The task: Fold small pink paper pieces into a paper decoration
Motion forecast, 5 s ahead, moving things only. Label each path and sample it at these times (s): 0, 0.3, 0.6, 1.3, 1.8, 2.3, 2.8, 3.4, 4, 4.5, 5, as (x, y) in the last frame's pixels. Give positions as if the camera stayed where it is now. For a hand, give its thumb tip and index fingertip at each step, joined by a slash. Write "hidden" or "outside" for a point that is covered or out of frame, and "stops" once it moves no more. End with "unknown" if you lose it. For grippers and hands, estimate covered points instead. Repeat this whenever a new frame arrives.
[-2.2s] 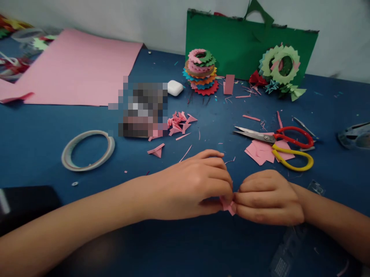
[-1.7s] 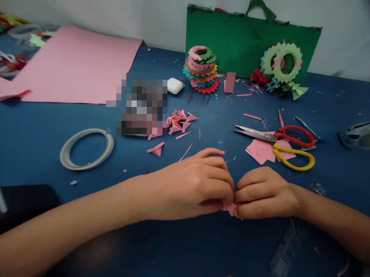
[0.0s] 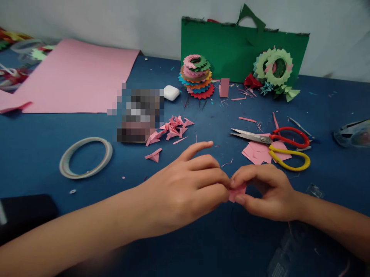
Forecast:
pink serrated paper arc: (236, 192) (235, 186) (234, 184) (235, 179) (236, 178) (230, 164) (225, 171) (234, 192) (233, 195) (230, 200) (226, 174)
left hand: (223, 192)/(223, 200) (222, 188)/(225, 194) (221, 186)/(222, 193) (222, 187)/(222, 191) (221, 186)/(225, 190) (221, 168)/(224, 165) (225, 169)/(229, 169) (221, 193)/(227, 193) (220, 200)/(230, 202) (220, 201)/(220, 205) (217, 170)/(226, 169)
right hand: (234, 198)/(230, 189) (230, 192)/(231, 183) (229, 191)/(235, 178) (230, 189)/(233, 165) (233, 185)/(233, 164) (236, 169)/(227, 165) (231, 169)/(223, 176) (249, 198)/(240, 204) (247, 199)/(235, 203) (240, 211)/(236, 213) unknown

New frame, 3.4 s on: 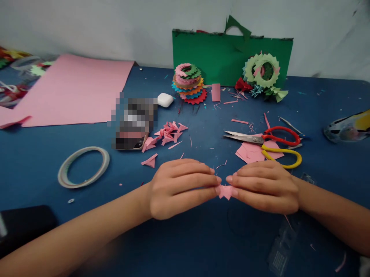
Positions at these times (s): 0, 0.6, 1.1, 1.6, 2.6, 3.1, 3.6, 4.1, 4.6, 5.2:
pink serrated paper arc: (225, 192) (224, 195) (223, 200) (218, 175) (217, 185) (220, 195) (223, 193) (221, 189) (219, 186) (218, 184)
metal drawing compass: (294, 129) (294, 129) (294, 129) (295, 122) (298, 111) (324, 189) (286, 245) (275, 249) (262, 241) (259, 234)
left hand: (213, 194)/(219, 193) (211, 200)/(222, 201) (213, 202)/(214, 206) (209, 172)/(218, 171) (211, 185)/(217, 187) (211, 197)/(216, 197) (212, 196)/(220, 202) (219, 196)/(219, 206) (219, 191)/(213, 203) (214, 193)/(217, 200)
right hand: (240, 197)/(232, 203) (238, 198)/(227, 203) (233, 210)/(229, 213) unknown

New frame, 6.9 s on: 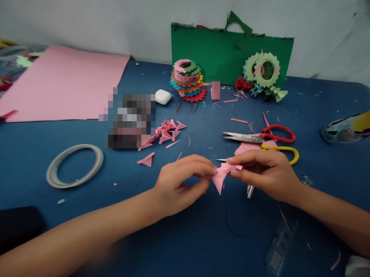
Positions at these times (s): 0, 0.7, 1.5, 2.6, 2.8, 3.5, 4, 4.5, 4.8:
pink serrated paper arc: (223, 173) (224, 171) (221, 175) (221, 177) (222, 182) (214, 186) (212, 198) (212, 198) (209, 203)
small folded pink paper unit: hidden hidden hidden hidden hidden (174, 133) (192, 132) (228, 159) (236, 157)
left hand: (209, 175)/(217, 175) (218, 174)/(226, 185) (220, 176)/(227, 179) (212, 179)/(218, 176) (211, 184)/(216, 182) (190, 137)/(192, 133) (190, 134)/(194, 135) (215, 189)/(223, 181) (212, 203)/(213, 201)
right hand: (232, 174)/(226, 163) (235, 176)/(228, 167) (228, 182)/(220, 171) (232, 179)/(224, 177) (235, 181)/(227, 182) (223, 181)/(219, 183) (227, 172)/(219, 165) (228, 159)/(228, 156) (228, 160)/(229, 153)

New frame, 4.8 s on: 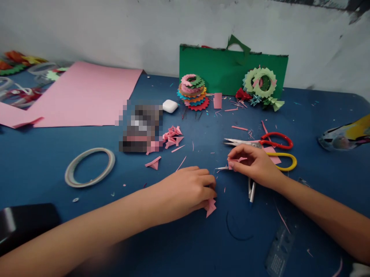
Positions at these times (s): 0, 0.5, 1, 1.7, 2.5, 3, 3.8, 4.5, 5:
pink serrated paper arc: (211, 205) (219, 174) (212, 175) (220, 178) (221, 177) (220, 176) (217, 176) (226, 190) (228, 204)
small folded pink paper unit: (236, 162) (229, 163) (223, 170) (224, 177) (223, 176) (222, 174) (224, 174) hidden hidden
left hand: (214, 205)/(215, 203) (216, 180)/(222, 171) (215, 178)/(226, 169) (216, 184)/(223, 174) (217, 181)/(222, 174) (216, 181)/(221, 174) (217, 178)/(223, 172) (218, 191)/(222, 197) (219, 203)/(224, 209)
right hand: (229, 164)/(230, 158) (232, 166)/(229, 160) (224, 177)/(224, 173) (220, 185)/(227, 175) (222, 182)/(233, 175) (221, 182)/(229, 176) (224, 179)/(225, 182) (236, 189)/(229, 192) (239, 199)/(233, 206)

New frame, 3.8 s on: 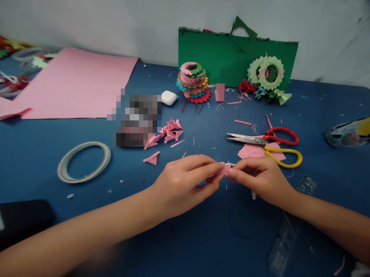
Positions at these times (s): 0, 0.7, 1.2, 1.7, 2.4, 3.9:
pink serrated paper arc: (220, 173) (230, 189) (233, 203) (227, 207) (228, 203) (232, 203)
left hand: (220, 175)/(226, 169) (222, 189)/(225, 196) (222, 203)/(228, 209) (225, 202)/(225, 207) (226, 198)/(224, 206) (226, 204)/(229, 211)
right hand: (227, 176)/(228, 179) (240, 188)/(233, 191) (243, 198)/(237, 205) (243, 199)/(234, 212) (240, 210)/(235, 209) (239, 202)/(233, 208)

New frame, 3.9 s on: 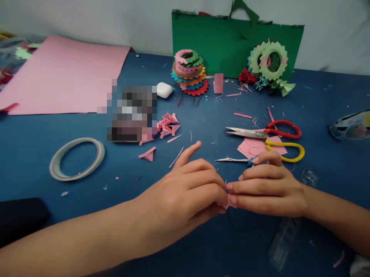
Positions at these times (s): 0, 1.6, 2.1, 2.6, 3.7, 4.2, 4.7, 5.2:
pink serrated paper arc: (231, 200) (209, 177) (210, 177) (210, 177) (212, 168) (211, 164) (215, 170) (219, 172)
folded pink paper triangle: (148, 155) (148, 155) (148, 155) (162, 152) (224, 163) (221, 167) (219, 169) (220, 172)
left hand: (224, 201)/(227, 208) (141, 153)/(148, 155) unknown
right hand: (238, 199)/(232, 205) (219, 174)/(225, 177) (224, 166)/(225, 171) (227, 165)/(228, 170) (228, 165)/(225, 163) (225, 167)/(224, 163) (218, 175)/(224, 169) (220, 172)/(224, 169)

